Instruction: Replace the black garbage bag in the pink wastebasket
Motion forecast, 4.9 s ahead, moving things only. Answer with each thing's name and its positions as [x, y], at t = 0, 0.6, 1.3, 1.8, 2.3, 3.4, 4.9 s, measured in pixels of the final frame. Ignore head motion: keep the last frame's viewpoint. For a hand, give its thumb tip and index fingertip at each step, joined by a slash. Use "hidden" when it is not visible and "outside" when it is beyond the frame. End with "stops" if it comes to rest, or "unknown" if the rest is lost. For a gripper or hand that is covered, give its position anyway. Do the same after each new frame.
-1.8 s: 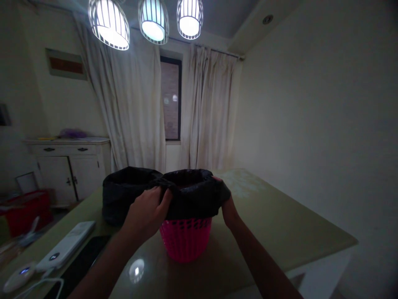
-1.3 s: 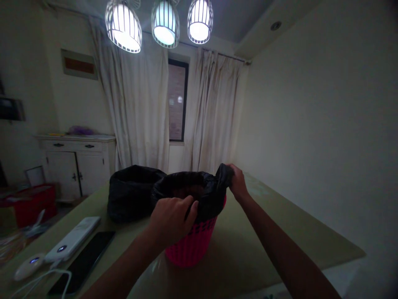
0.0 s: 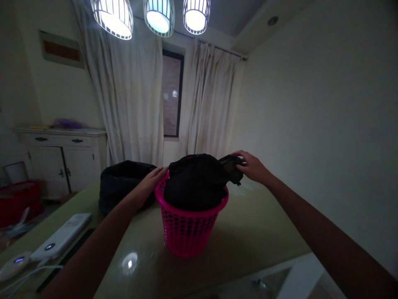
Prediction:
black garbage bag: [197, 182] [195, 183] [195, 189] [189, 190] [193, 185] [193, 191] [186, 193]
right hand: [236, 165]/[230, 156] [227, 166]/[221, 161] [181, 176]/[187, 181] [212, 173]/[208, 170] [232, 147]/[227, 147] [185, 169]/[184, 163] [184, 178]/[176, 168]

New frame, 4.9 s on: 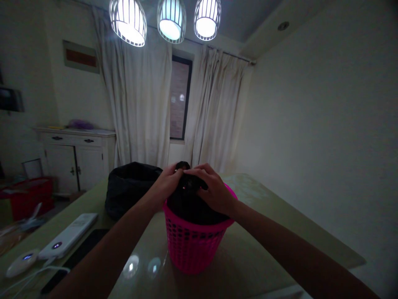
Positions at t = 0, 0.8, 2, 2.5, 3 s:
black garbage bag: [193, 201] [200, 207] hidden hidden [268, 215]
black garbage bag: [129, 189] [129, 189] [142, 186] [157, 183] [188, 177]
left hand: [192, 168]/[191, 170] [198, 220]/[199, 223] [138, 173]/[135, 179] unknown
right hand: [191, 184]/[184, 173] [200, 209]/[192, 197] unknown

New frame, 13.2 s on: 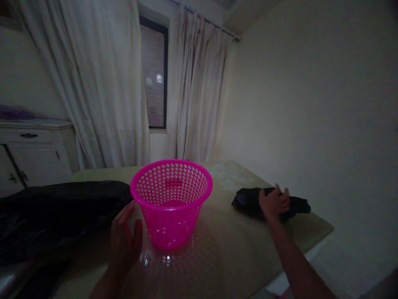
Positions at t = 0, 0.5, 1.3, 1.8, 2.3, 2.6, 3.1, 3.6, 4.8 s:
black garbage bag: [261, 203] [252, 197] [182, 152] [162, 181] [169, 181] [171, 180] [176, 186] [168, 192] [170, 185]
left hand: [139, 221]/[129, 204] [132, 209]/[143, 204] [131, 209]/[144, 206] [111, 192]/[116, 183] [158, 165]/[166, 164] [161, 159]/[164, 164] [165, 170]/[165, 169] [165, 169]/[164, 169] [139, 158]/[141, 159]
right hand: [256, 189]/[264, 181] [266, 185]/[269, 185] [211, 116]/[213, 114] [186, 159]/[187, 152] [192, 160]/[197, 147] [178, 178]/[178, 162] [194, 165]/[185, 165] [184, 185]/[168, 170] [197, 166]/[192, 152]

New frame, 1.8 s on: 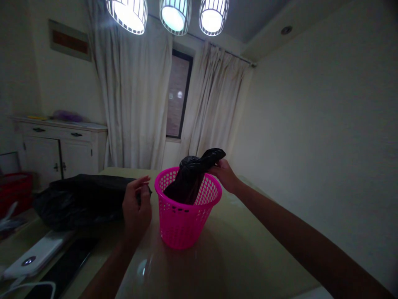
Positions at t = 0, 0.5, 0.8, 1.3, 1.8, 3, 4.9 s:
black garbage bag: [188, 179] [191, 181] [192, 181] [195, 187] [189, 189] [192, 183] [183, 202]
left hand: [146, 184]/[148, 178] [179, 170]/[184, 169] [182, 165]/[183, 169] [184, 174]/[184, 174] [185, 173]/[183, 173] [169, 161]/[168, 162] [138, 196]/[145, 195]
right hand: [204, 167]/[204, 161] [208, 168]/[212, 159] [194, 183]/[195, 169] [208, 173]/[201, 172] [199, 189]/[187, 174] [211, 175]/[208, 162] [232, 192]/[231, 186]

